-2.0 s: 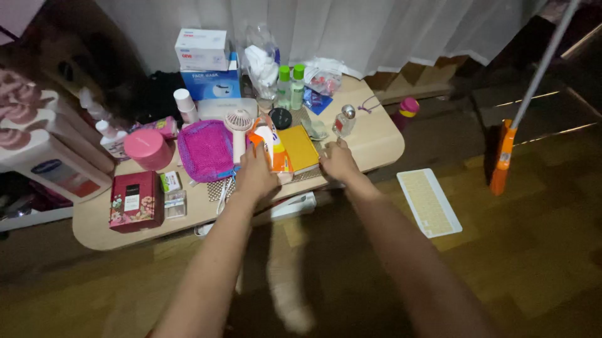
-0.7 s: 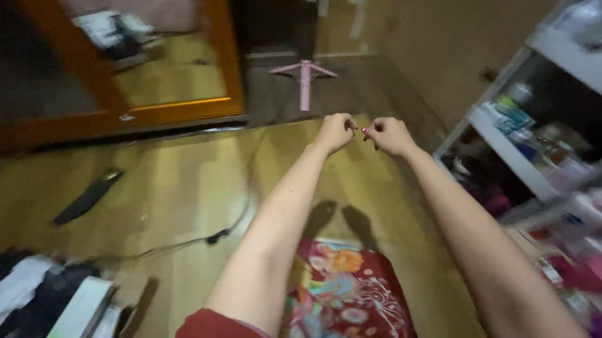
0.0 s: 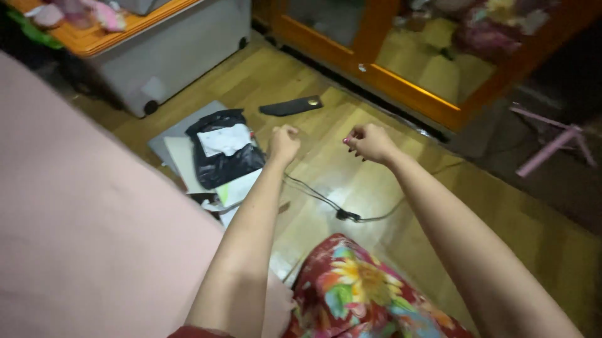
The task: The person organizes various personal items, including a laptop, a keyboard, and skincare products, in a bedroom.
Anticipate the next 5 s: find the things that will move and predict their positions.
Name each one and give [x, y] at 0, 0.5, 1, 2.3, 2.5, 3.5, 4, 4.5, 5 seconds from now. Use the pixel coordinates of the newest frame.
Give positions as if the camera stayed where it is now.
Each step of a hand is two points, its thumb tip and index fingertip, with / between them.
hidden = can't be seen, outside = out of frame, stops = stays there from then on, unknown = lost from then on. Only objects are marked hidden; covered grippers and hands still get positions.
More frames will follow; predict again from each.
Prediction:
silver HP laptop with stickers: [183, 139] [183, 139] [183, 139] [193, 134] [192, 136] [181, 131] [183, 119] [222, 99] [403, 81]
black plastic parcel with white label: [224, 148] [224, 148] [256, 144] [266, 128] stops
red Beng-Beng snack box: hidden [182, 152] [224, 152] [232, 152] stops
white and green carton: [239, 189] [239, 189] [263, 184] [246, 173] [246, 173] [246, 173] [246, 173] [246, 173] hidden
left hand: [295, 139]/[295, 133] [188, 166]/[164, 159] [229, 169]/[220, 158] [185, 140]/[176, 137] [193, 155]/[189, 151] [188, 127]/[171, 119] [175, 112]/[165, 110] [182, 125]/[173, 119] [350, 84]/[347, 102]
right hand: [345, 142]/[348, 144] [282, 148]/[286, 152] [280, 140]/[283, 143] [214, 149]/[214, 151] [204, 169]/[200, 175] [195, 146]/[186, 144] [198, 131]/[193, 134] [235, 100]/[234, 102] [435, 78]/[425, 83]

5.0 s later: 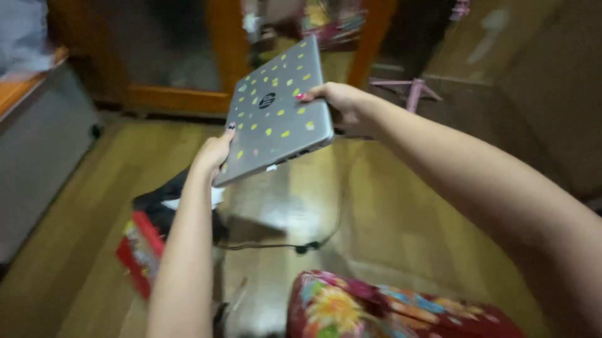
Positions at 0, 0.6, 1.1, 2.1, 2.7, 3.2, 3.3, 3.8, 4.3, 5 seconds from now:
silver HP laptop with stickers: [273, 111] [562, 169] outside hidden outside outside outside outside outside outside
left hand: [228, 125]/[235, 140] [481, 158]/[450, 167] outside outside outside outside outside outside outside outside
right hand: [298, 98]/[293, 102] outside outside unknown

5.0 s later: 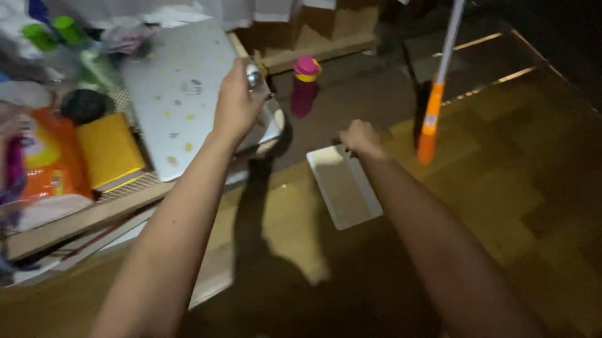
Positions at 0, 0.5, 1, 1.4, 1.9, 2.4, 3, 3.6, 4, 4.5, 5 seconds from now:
white and yellow keyboard: [342, 186] [342, 182] [336, 187] [342, 167] [318, 47] [201, 81] [215, 78] [215, 78] hidden hidden hidden
small glass perfume bottle with silver cap: [255, 80] [327, 164] [323, 174] [318, 151] [255, 49] [61, 91] outside hidden hidden outside outside
left hand: [262, 87]/[246, 62] [330, 168]/[322, 154] [326, 181]/[318, 165] [327, 157]/[312, 144] [269, 56]/[246, 35] [107, 88]/[58, 68] [11, 107]/outside unknown
right hand: [337, 131]/[347, 139] [355, 199]/[381, 176] [338, 211]/[372, 183] [362, 165]/[356, 169] [355, 58]/[346, 62] [236, 73]/[249, 81] [24, 85]/[2, 61] outside outside outside outside

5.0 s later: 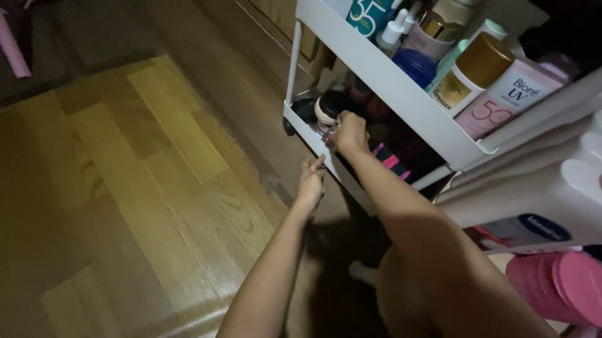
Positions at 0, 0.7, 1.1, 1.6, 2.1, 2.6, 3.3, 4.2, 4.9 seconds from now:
left hand: [320, 171]/[311, 155] [314, 154]/[307, 133] [273, 153]/[266, 131] [219, 121]/[213, 106] outside unknown
right hand: [331, 133]/[338, 123] [328, 141]/[340, 122] [334, 137]/[344, 120] [225, 118]/[223, 124] outside unknown

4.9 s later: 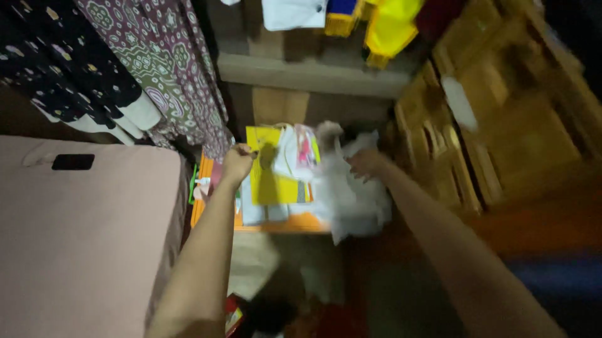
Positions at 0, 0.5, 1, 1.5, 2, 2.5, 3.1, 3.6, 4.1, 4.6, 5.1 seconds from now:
stack of yellow book, notebook, cable and pencil pouch: [284, 161] [283, 157] [278, 165] [273, 169] [270, 165] [271, 167] [265, 172] [265, 176] [263, 177] [266, 173] [261, 178]
left hand: [256, 155]/[248, 153] [274, 154]/[263, 151] [287, 159]/[268, 155] [274, 182]/[256, 185] [270, 183]/[236, 186] [267, 185]/[254, 188] [256, 190]/[246, 190] [250, 198]/[243, 194] [249, 195]/[240, 179] [254, 191]/[238, 180] [247, 193]/[227, 185]
right hand: [346, 161]/[346, 165] [312, 151]/[315, 148] [304, 162]/[315, 164] [291, 155]/[293, 161] [283, 150]/[276, 160] [287, 153]/[284, 162] [281, 166]/[281, 176] [281, 170]/[282, 173] [280, 177]/[300, 170] [286, 174]/[288, 173] [278, 179]/[284, 177]

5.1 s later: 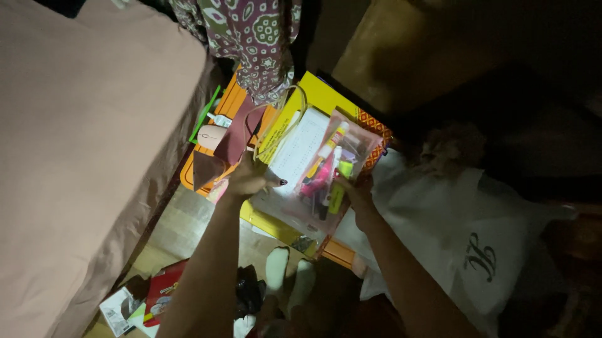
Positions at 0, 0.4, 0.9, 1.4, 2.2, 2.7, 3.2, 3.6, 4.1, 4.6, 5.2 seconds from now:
stack of yellow book, notebook, cable and pencil pouch: [312, 164] [311, 167] [296, 169] [296, 169] [296, 169] hidden hidden hidden hidden hidden hidden
pink Vaseline tube: [239, 131] [239, 131] [239, 131] [238, 122] [4, 139] outside outside outside outside outside outside
left hand: [283, 179]/[261, 150] [294, 176]/[248, 147] [209, 163]/[177, 158] [201, 167]/[198, 169] outside unknown
right hand: [337, 179]/[345, 175] [349, 173]/[356, 172] [298, 168]/[301, 162] [209, 176]/[198, 136] outside unknown

